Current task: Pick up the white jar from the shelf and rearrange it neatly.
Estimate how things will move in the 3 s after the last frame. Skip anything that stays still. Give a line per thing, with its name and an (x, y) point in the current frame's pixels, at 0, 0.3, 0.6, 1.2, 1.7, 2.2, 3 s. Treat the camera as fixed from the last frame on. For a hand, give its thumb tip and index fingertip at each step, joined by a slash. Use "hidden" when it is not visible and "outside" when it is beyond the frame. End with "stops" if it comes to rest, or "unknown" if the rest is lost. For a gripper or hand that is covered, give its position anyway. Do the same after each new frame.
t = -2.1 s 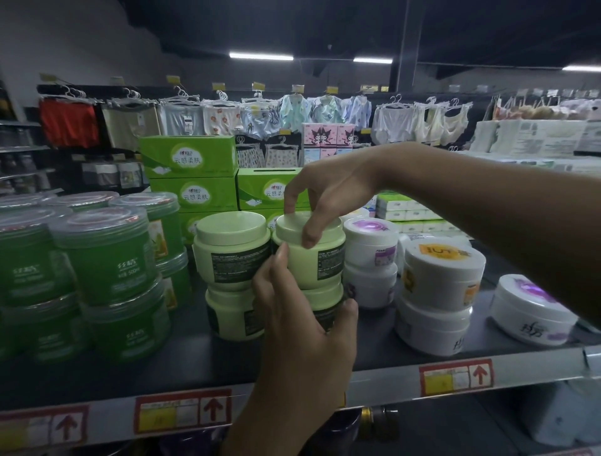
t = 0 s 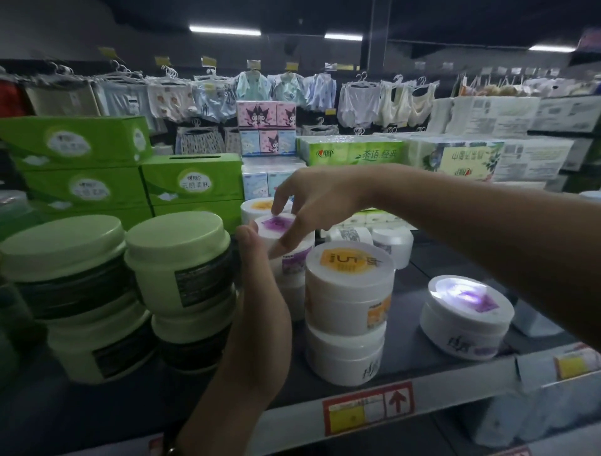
white jar with purple label: (285, 244) (287, 246) (292, 242) (351, 209) (422, 191) (499, 231) (501, 274)
right hand: (275, 249)/(275, 212) (273, 252)/(282, 220) (276, 245)/(290, 211) (322, 203)/(337, 180) (390, 179)/(405, 164) (465, 227)/(474, 199) (473, 273)/(485, 243)

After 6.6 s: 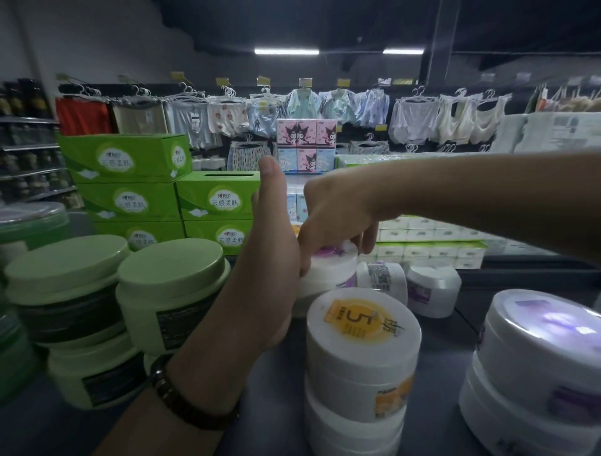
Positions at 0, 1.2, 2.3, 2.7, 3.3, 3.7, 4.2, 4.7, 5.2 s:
white jar with purple label: (326, 275) (461, 288) (449, 335) stops
white jar with orange label: (286, 234) (286, 234) (286, 234) (286, 234) (286, 234) (294, 245) (296, 246) (306, 254) (319, 265)
white jar with orange label: (314, 293) (314, 293) (314, 293) (314, 293) (314, 293) (305, 287) (305, 288) (307, 294) (302, 301)
left hand: (269, 147)/(276, 170) (416, 169)/(416, 220) (386, 188)/(399, 245) (379, 188)/(391, 242) (301, 179)/(314, 195) (254, 206)/(266, 218) (272, 211)/(285, 233) (278, 219)/(308, 247) (273, 218)/(302, 251)
right hand: (300, 272)/(332, 246) (470, 298)/(449, 263) (447, 341)/(465, 322) (437, 330)/(470, 310) (344, 251)/(355, 233) (306, 268)/(322, 244) (321, 259)/(316, 255) (335, 257)/(321, 258) (361, 265)/(352, 288)

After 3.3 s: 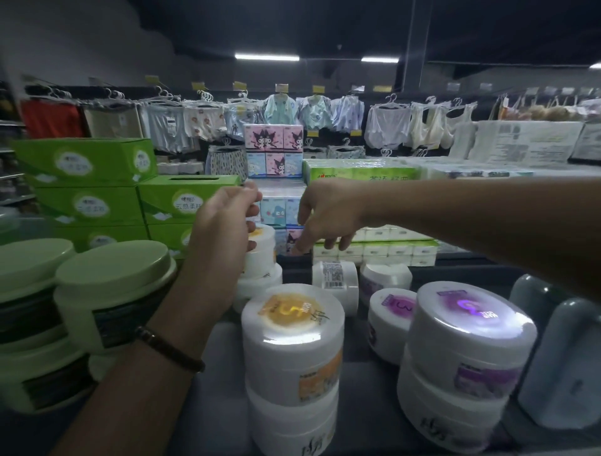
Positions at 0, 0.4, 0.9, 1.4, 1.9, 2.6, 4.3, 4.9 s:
white jar with orange label: (260, 249) (247, 246) (251, 247) (257, 254) (267, 263) (281, 269) stops
white jar with orange label: (258, 287) (257, 286) (259, 288) (257, 293) (249, 299) hidden hidden hidden
left hand: (247, 182)/(261, 197) (207, 208)/(223, 220) (223, 213)/(244, 235) (229, 220)/(258, 247) (222, 219)/(255, 251) (231, 235)/(269, 264) unknown
right hand: (295, 250)/(309, 233) (261, 267)/(279, 244) (279, 259)/(274, 255) (289, 256)/(279, 258) (312, 263)/(304, 285) (344, 274)/(327, 301) unknown

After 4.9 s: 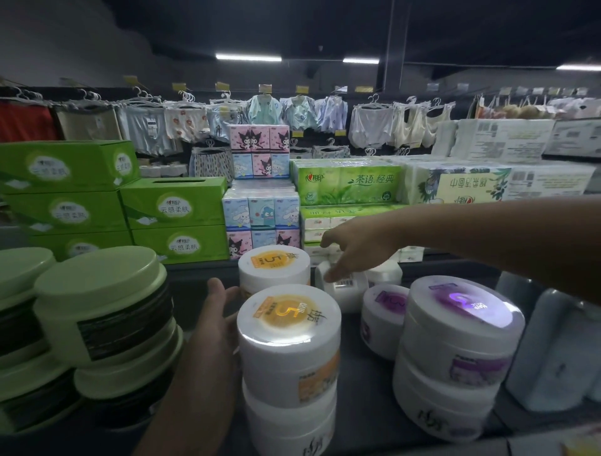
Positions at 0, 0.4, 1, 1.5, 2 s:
left hand: (220, 278)/(272, 288) (226, 265)/(271, 289) (221, 285)/(243, 271) (199, 282)/(249, 253) (169, 398)/(233, 397)
right hand: (324, 273)/(325, 240) (319, 249)/(326, 224) (307, 230)/(329, 210) (304, 245)/(337, 219) (340, 419)/(350, 339)

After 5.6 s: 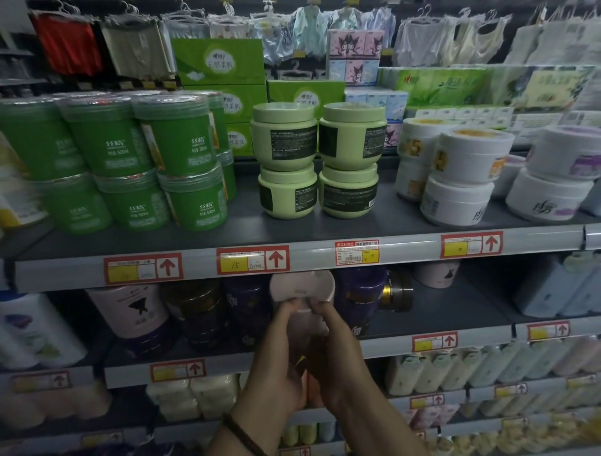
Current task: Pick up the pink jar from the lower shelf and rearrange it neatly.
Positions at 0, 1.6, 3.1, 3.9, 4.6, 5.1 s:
pink jar: (302, 306) (444, 317) (478, 287) (480, 285) (481, 291) (481, 291)
left hand: (304, 296)/(318, 307) (479, 334)/(477, 342) (510, 294)/(525, 310) (514, 285)/(512, 299) (480, 294)/(494, 307) (447, 316)/(453, 324)
right hand: (305, 304)/(300, 316) (474, 330)/(454, 343) (514, 289)/(495, 301) (516, 281)/(508, 304) (521, 298)/(503, 308) (471, 303)/(446, 313)

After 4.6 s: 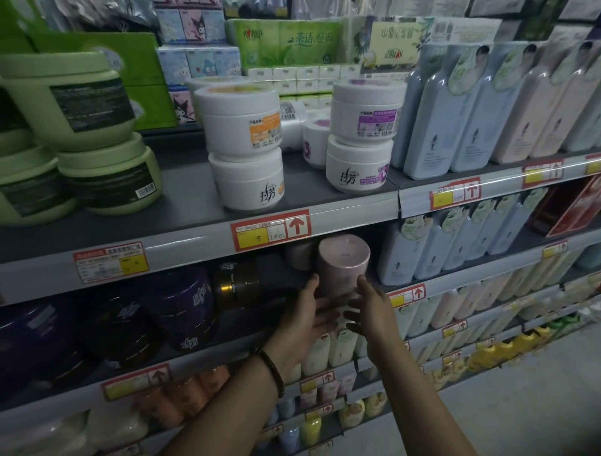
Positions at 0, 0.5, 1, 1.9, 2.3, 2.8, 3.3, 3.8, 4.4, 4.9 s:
left hand: (318, 278)/(328, 290) (272, 311)/(285, 318) (153, 336)/(173, 336) outside outside outside outside outside outside outside
right hand: (360, 275)/(350, 286) (295, 293)/(281, 306) (190, 316)/(181, 330) outside outside outside outside outside outside outside

